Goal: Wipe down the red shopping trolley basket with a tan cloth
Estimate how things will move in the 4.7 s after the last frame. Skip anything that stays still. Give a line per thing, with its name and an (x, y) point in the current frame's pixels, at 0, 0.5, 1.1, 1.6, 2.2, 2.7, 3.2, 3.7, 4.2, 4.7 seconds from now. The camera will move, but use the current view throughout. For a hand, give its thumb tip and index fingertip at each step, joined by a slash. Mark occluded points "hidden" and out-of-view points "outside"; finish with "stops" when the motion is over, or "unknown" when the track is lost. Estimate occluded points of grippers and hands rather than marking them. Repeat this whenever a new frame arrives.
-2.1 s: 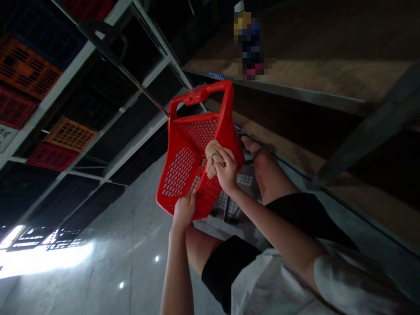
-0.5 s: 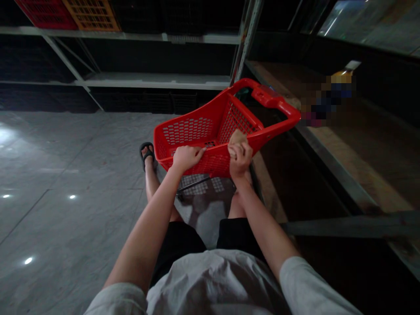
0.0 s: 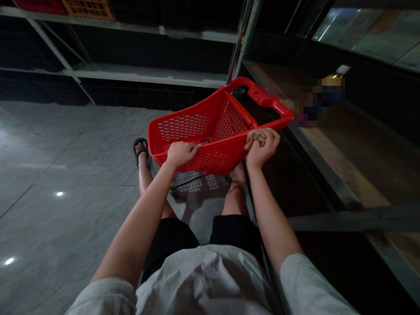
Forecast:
red shopping trolley: (209, 136) (209, 135) (208, 135) (209, 135) (205, 137) (200, 136) (199, 136) (195, 138) (198, 128) (199, 132)
tan cloth: (256, 138) (242, 159) (238, 161) (221, 169) (233, 150) (232, 139) (270, 136) (245, 118) (222, 141) (225, 120)
left hand: (200, 145)/(193, 151) (201, 144)/(195, 150) (201, 144)/(195, 150) (202, 146)/(195, 151) (191, 144)/(185, 151) (225, 129)/(225, 131) (222, 139)/(223, 144) (197, 133)/(200, 141) (195, 135)/(195, 151) (181, 130)/(183, 143)
right hand: (256, 144)/(256, 134) (247, 158)/(247, 158) (241, 162)/(240, 159) (218, 171)/(216, 169) (232, 153)/(229, 148) (236, 139)/(227, 134) (275, 127)/(263, 129) (248, 113)/(235, 117) (220, 131)/(211, 128) (223, 108)/(215, 108)

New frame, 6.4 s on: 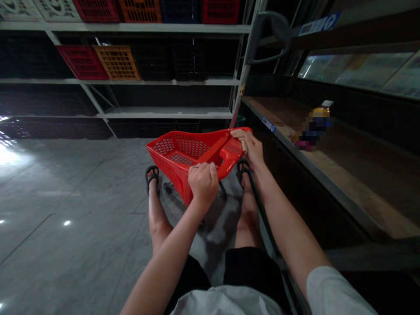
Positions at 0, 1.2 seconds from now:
red shopping trolley: (196, 162) (205, 162)
tan cloth: (240, 138) (245, 158)
left hand: (212, 164)/(218, 170) (196, 176)/(190, 178)
right hand: (241, 135)/(233, 137) (227, 163)/(225, 162)

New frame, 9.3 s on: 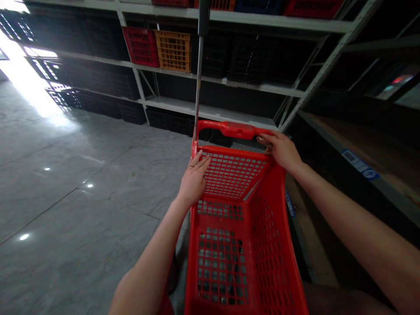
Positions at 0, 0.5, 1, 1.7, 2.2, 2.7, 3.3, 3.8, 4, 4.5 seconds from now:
red shopping trolley: (236, 219) (239, 219) (238, 218) (242, 220) (251, 223) (245, 230) (257, 235) (275, 231) (279, 235) (277, 234)
tan cloth: hidden (234, 155) (200, 142) (198, 156) (219, 209) (226, 156) (240, 168) (299, 185) (279, 202) (298, 202)
left hand: (199, 176)/(214, 158) (198, 171)/(200, 147) (193, 166)/(196, 152) (195, 168)/(195, 157) (218, 181)/(219, 163) (223, 159)/(228, 146) (243, 172)/(244, 168) (295, 202)/(300, 203) (277, 207)/(278, 211) (294, 210)/(296, 211)

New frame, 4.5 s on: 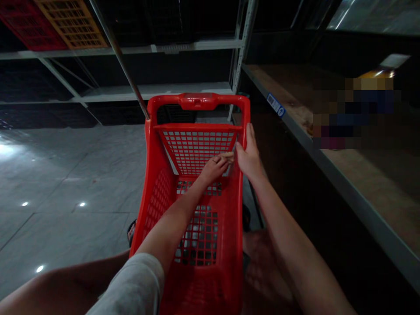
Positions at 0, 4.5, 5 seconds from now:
red shopping trolley: (196, 192) (208, 200) (206, 200)
tan cloth: (227, 158) (229, 263) (230, 253)
left hand: (225, 167)/(228, 167) (233, 270)/(233, 274) (223, 277)/(230, 272)
right hand: (238, 144)/(246, 123) (230, 208)/(219, 210) (229, 208)/(219, 210)

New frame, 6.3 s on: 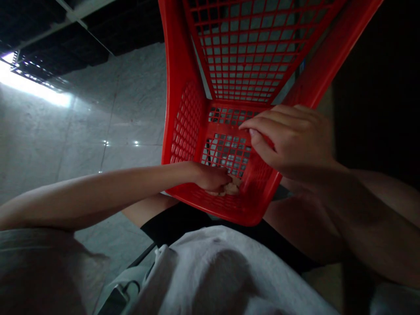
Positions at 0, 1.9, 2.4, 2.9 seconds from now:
red shopping trolley: (233, 112) (237, 110) (241, 106) (245, 102)
tan cloth: hidden (202, 172) (212, 114) hidden
right hand: (252, 127)/(242, 128) (241, 141)/(241, 147) (243, 137)/(245, 146) (270, 120)/(269, 130)

